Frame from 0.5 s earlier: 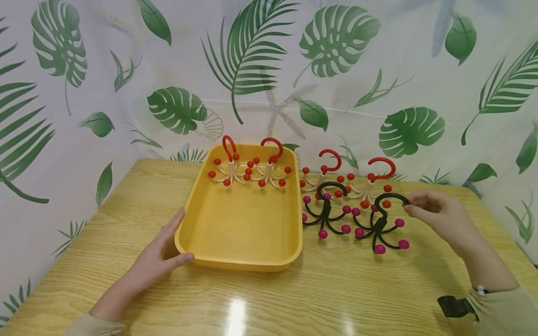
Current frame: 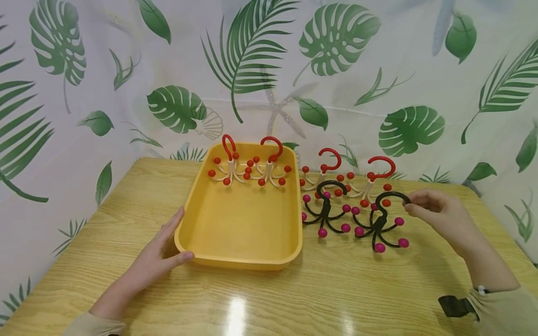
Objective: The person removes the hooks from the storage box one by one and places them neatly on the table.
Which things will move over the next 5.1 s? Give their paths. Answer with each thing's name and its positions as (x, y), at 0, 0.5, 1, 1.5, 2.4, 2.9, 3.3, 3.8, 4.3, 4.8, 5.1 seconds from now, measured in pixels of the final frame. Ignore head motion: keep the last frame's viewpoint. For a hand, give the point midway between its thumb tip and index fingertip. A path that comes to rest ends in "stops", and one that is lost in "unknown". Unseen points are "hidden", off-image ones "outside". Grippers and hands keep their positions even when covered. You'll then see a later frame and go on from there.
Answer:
right hand: (404, 201) (401, 200) (400, 188) (361, 176) (288, 160) (262, 150) (250, 146) (246, 142) (248, 144) (240, 149) (239, 151)

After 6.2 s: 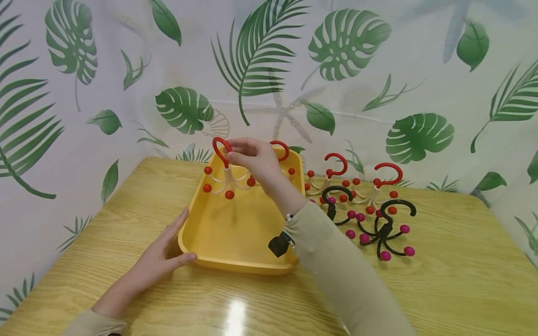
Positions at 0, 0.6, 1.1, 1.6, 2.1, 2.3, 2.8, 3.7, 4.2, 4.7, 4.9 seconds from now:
red and white multi-prong hook: (228, 173) (247, 192) (288, 217) (319, 241) (339, 248) (341, 247) (346, 251) (337, 260) (332, 260) stops
right hand: (239, 150) (257, 166) (299, 188) (334, 210) (353, 217) (358, 218) (359, 221) (348, 229) (348, 236) (351, 237) (352, 237)

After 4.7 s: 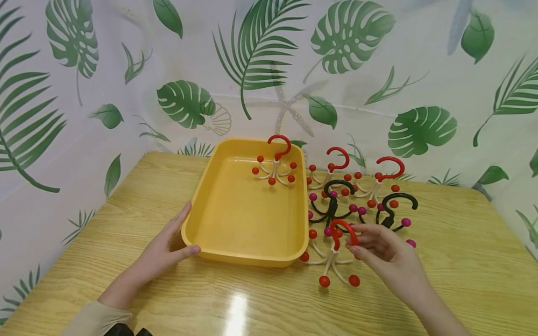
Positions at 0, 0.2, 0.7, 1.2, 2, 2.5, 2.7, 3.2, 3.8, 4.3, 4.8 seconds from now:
right hand: (353, 231) (354, 230) (354, 231) (373, 201) (343, 123) (316, 105) (308, 109) (298, 128) (292, 144) stops

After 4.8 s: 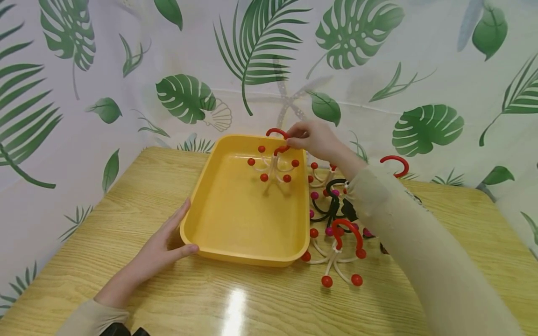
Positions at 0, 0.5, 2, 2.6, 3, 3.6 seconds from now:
red and white multi-prong hook: (274, 161) (289, 148) (416, 237) (423, 263) (418, 274) hidden
right hand: (293, 144) (317, 132) (454, 215) (454, 241) (444, 252) unknown

